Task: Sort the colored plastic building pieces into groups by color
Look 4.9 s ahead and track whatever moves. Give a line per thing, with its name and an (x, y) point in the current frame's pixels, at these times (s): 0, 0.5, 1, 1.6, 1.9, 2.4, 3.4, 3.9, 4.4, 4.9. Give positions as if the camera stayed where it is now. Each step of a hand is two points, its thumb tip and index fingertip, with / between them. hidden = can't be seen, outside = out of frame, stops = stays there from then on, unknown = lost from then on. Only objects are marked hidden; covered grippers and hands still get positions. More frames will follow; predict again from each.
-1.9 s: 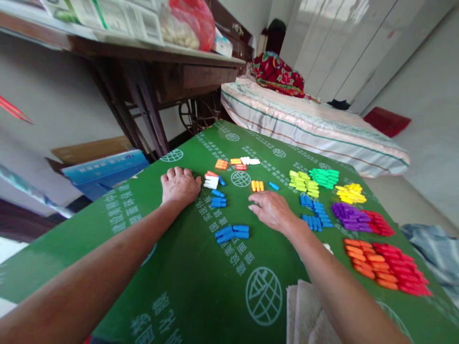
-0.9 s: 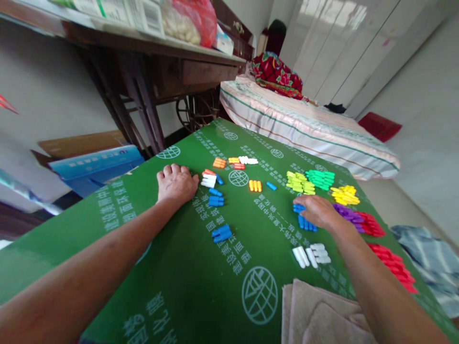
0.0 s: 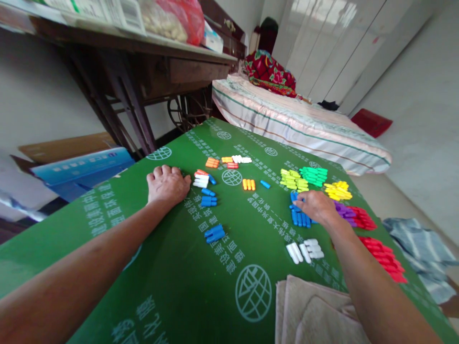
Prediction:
bunch of blue pieces: (214, 233) (214, 233) (214, 233) (214, 233) (214, 233) (228, 230) hidden hidden hidden hidden
small bunch of blue pieces: (209, 195) (209, 195) (209, 195) (209, 195) (209, 195) (209, 195) (209, 195) (209, 195) (211, 196) (311, 205)
left hand: (189, 176)/(177, 174) (190, 174)/(176, 173) (188, 175)/(176, 174) (180, 178)/(182, 182) (207, 227)/(207, 217) (225, 236)/(224, 232) (308, 194)/(304, 189) (221, 186)/(218, 184) (210, 209)/(208, 206) (309, 215)/(302, 205)
right hand: (296, 203)/(299, 207) (306, 199)/(305, 200) (320, 201)/(317, 203) (323, 204)/(321, 204) (328, 204)/(327, 204) (339, 200)/(333, 202) (347, 201)/(339, 204) (342, 203)/(338, 205) (344, 201)/(336, 204) (346, 202)/(339, 204)

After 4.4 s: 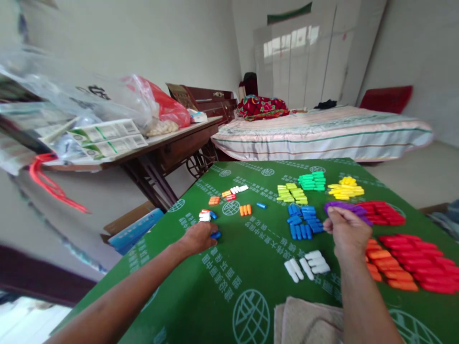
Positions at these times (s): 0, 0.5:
small bunch of blue pieces: (213, 230) (305, 215)
left hand: (214, 242)/(214, 239) (307, 226)/(298, 217)

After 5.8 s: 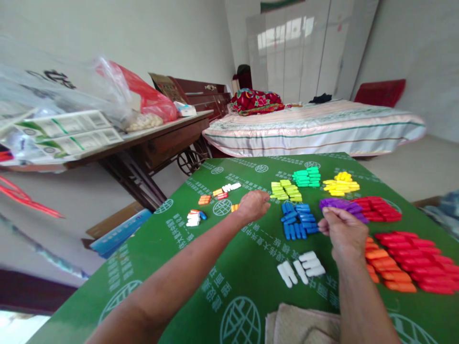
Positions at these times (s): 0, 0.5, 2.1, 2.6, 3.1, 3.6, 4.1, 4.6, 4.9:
bunch of red pieces: (222, 196) (222, 196) (222, 196) (222, 196) (222, 196) (222, 196) (223, 202) (223, 209) (223, 214)
left hand: (266, 205)/(265, 208) (202, 218)/(213, 212) (279, 225)/(273, 228) (217, 230)/(217, 233) (216, 233)/(218, 235) (216, 236)/(218, 238) (220, 201)/(225, 194) (223, 203)/(228, 201) (224, 216)/(228, 215)

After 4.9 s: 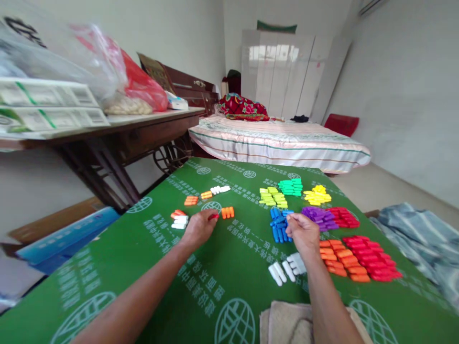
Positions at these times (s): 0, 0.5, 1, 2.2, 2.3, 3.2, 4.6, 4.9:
bunch of red pieces: (214, 217) (231, 251) (231, 256) (376, 256) (371, 257) hidden hidden hidden
bunch of white pieces: (180, 222) (180, 222) (180, 222) (180, 222) (180, 222) (180, 222) (224, 246) (237, 269)
left hand: (216, 219)/(219, 219) (231, 246)/(233, 241) (228, 250)/(233, 246) (234, 249)/(237, 242) (234, 250)/(237, 243) (219, 241)/(220, 238) (222, 250)/(225, 239) (235, 275)/(239, 264)
right hand: (288, 215)/(286, 218) (240, 253)/(235, 243) (231, 265)/(225, 246) (373, 252)/(368, 244) (374, 253)/(368, 245) (234, 307)/(233, 319) (242, 288)/(239, 274) (243, 281)/(240, 261)

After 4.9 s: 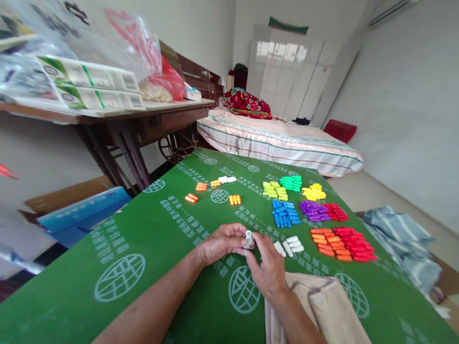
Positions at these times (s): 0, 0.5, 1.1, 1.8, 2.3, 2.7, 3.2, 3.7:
bunch of white pieces: (248, 240) (250, 245) (281, 236) stops
pair of orange pieces: (191, 198) (191, 198) (191, 198) (191, 198) (191, 198) (193, 196) (239, 216) (295, 240)
left hand: (247, 243)/(249, 237) (250, 249)/(252, 244) (248, 241)/(250, 239) (247, 240)/(250, 238) (225, 215)/(224, 216) (197, 204)/(197, 196) (240, 221)/(238, 216) (286, 242)/(287, 243)
right hand: (252, 250)/(250, 235) (252, 253)/(249, 238) (278, 240)/(283, 241) (286, 224)/(291, 234) (250, 270)/(251, 283) (252, 270)/(249, 279) (261, 255)/(257, 243) (284, 249)/(283, 237)

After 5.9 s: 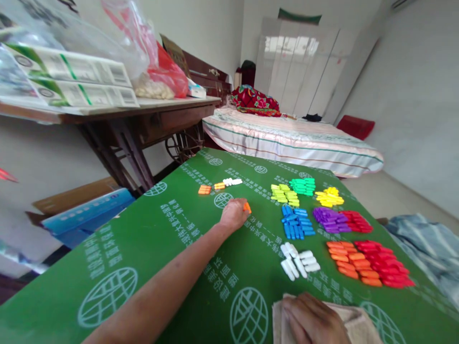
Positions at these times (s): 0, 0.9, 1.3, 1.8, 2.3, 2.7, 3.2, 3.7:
bunch of light orange pieces: (246, 206) (249, 225) (262, 255) (288, 278) (348, 260) (346, 261) (346, 269) (346, 269)
left hand: (245, 211)/(246, 208) (247, 229)/(249, 229) (258, 260)/(254, 262) (275, 290)/(274, 291) (259, 286)/(258, 284) (257, 285)/(257, 286) (222, 228)/(222, 228) (208, 193)/(208, 192)
right hand: (293, 309)/(282, 313) (278, 269)/(272, 273) (265, 268)/(264, 255) (296, 288)/(289, 284) (356, 268)/(338, 254) (359, 272)/(343, 256) (318, 300)/(309, 294) unknown

